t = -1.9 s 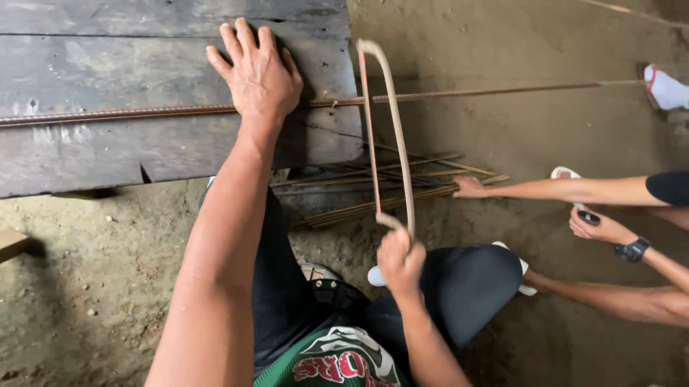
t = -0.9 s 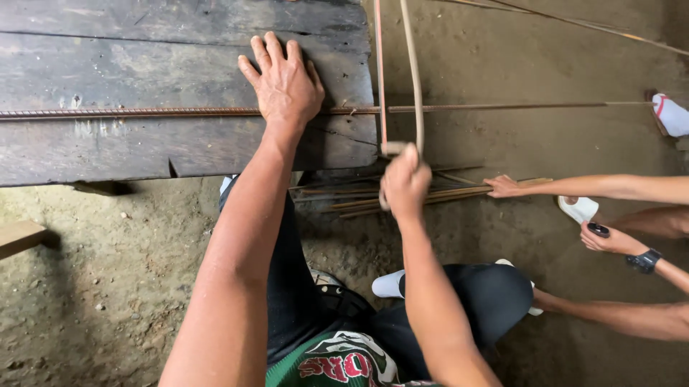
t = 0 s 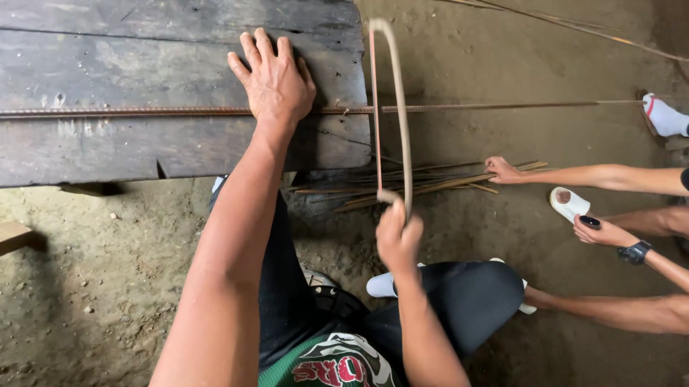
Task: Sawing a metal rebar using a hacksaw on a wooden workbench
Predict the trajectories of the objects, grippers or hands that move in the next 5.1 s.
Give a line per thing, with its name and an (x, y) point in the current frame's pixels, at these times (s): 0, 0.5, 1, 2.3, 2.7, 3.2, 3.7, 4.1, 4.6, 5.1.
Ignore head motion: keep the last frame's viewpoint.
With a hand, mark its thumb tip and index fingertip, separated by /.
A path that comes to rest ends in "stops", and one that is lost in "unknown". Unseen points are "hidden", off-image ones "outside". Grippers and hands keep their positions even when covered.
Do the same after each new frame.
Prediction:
hacksaw with bent rebar frame: (399, 118) (406, 64) (406, 120) (407, 72) (403, 148) (401, 101) (407, 58) (405, 156) (405, 121) (408, 67)
right hand: (394, 203)/(394, 212) (401, 124)/(388, 152) (414, 207)/(393, 207) (406, 150)/(397, 186) (399, 235)/(390, 235) (398, 185)/(395, 190) (401, 129)/(389, 163) (399, 241)/(396, 250) (392, 214)/(383, 206) (403, 137)/(398, 167)

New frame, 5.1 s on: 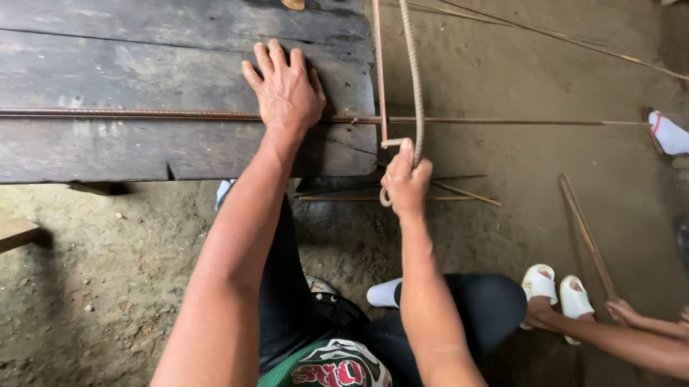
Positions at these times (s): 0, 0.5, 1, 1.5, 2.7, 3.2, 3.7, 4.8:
hacksaw with bent rebar frame: (413, 81) (414, 96) (402, 147) (393, 147) (407, 139) (410, 80) (412, 102) (415, 71)
right hand: (407, 148)/(401, 179) (403, 166)/(384, 174) (397, 229)/(383, 218) (392, 233)/(386, 215) (393, 232)/(386, 219) (403, 143)/(382, 157) (399, 187)/(383, 179) (400, 153)/(389, 176)

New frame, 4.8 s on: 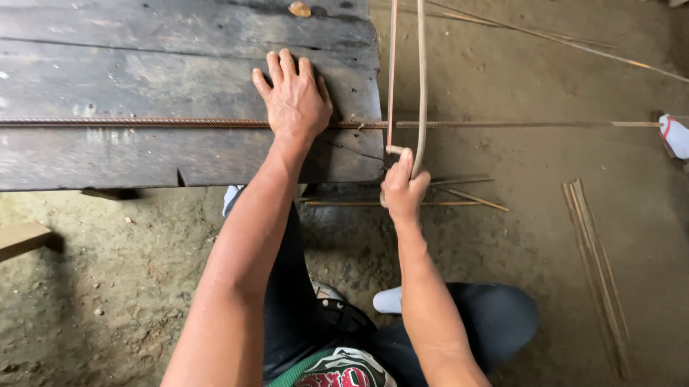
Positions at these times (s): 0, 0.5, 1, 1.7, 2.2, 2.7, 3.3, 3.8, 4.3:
hacksaw with bent rebar frame: (420, 81) (415, 170) (418, 162) (401, 176) (406, 131) (403, 82) (411, 77) (418, 161) (417, 176)
right hand: (405, 162)/(394, 185) (403, 250)/(392, 248) (405, 249)/(404, 264) (399, 261)/(393, 270) (397, 221)/(390, 228) (394, 178)/(390, 187) (403, 141)/(390, 160) (410, 239)/(394, 247) (408, 260)/(393, 262)

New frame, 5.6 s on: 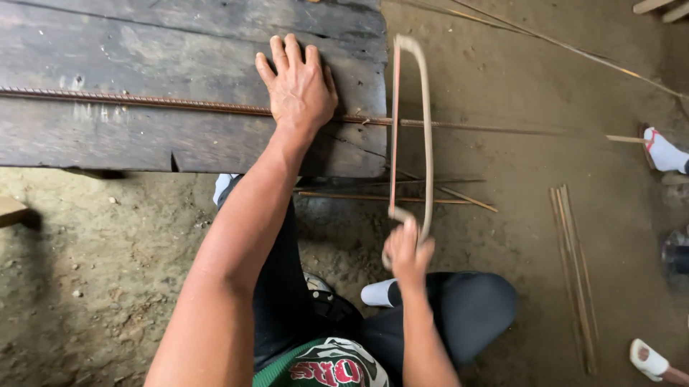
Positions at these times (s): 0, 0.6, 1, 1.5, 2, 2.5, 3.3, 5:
hacksaw with bent rebar frame: (424, 134) (432, 104) (425, 127) (417, 192) (423, 125) (433, 73) (446, 93) (421, 155)
right hand: (408, 221)/(399, 238) (412, 185)/(392, 194) (406, 213)/(389, 207) (398, 273)/(384, 260) (406, 210)/(388, 203) (414, 150)/(399, 165) (429, 164)/(415, 165) (422, 242)/(402, 225)

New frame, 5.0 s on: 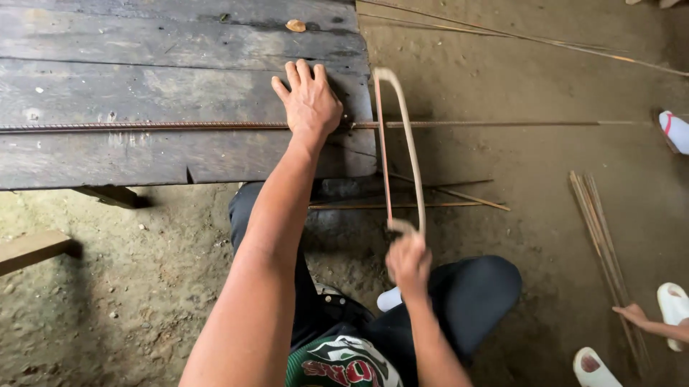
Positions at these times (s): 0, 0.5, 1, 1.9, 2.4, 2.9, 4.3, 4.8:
hacksaw with bent rebar frame: (409, 156) (402, 93) (403, 106) (409, 103) (410, 57) (408, 155) (403, 93) (406, 135)
right hand: (420, 239)/(399, 224) (411, 169)/(398, 182) (412, 182)/(396, 200) (421, 180)/(411, 207) (416, 136)/(405, 160) (415, 234)/(409, 243) (410, 144)/(400, 166) (414, 212)/(411, 224)

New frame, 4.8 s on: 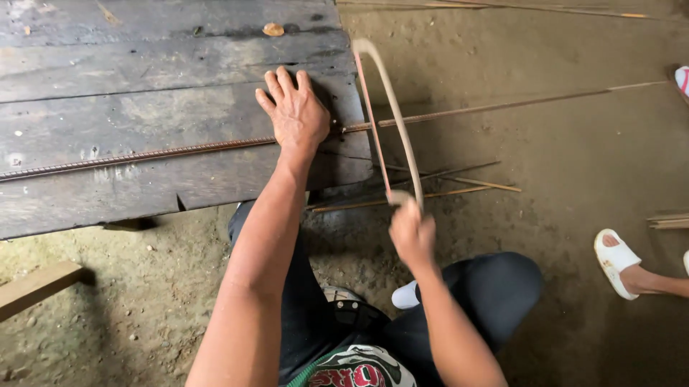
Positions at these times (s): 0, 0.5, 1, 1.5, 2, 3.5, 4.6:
hacksaw with bent rebar frame: (398, 129) (406, 182) (401, 146) (397, 96) (394, 72) (404, 186) (392, 141)
right hand: (415, 209)/(414, 221) (425, 268)/(423, 269) (417, 240)/(407, 245) (411, 170)/(397, 183) (398, 144)/(389, 175) (423, 254)/(406, 253) (413, 214)/(394, 217)

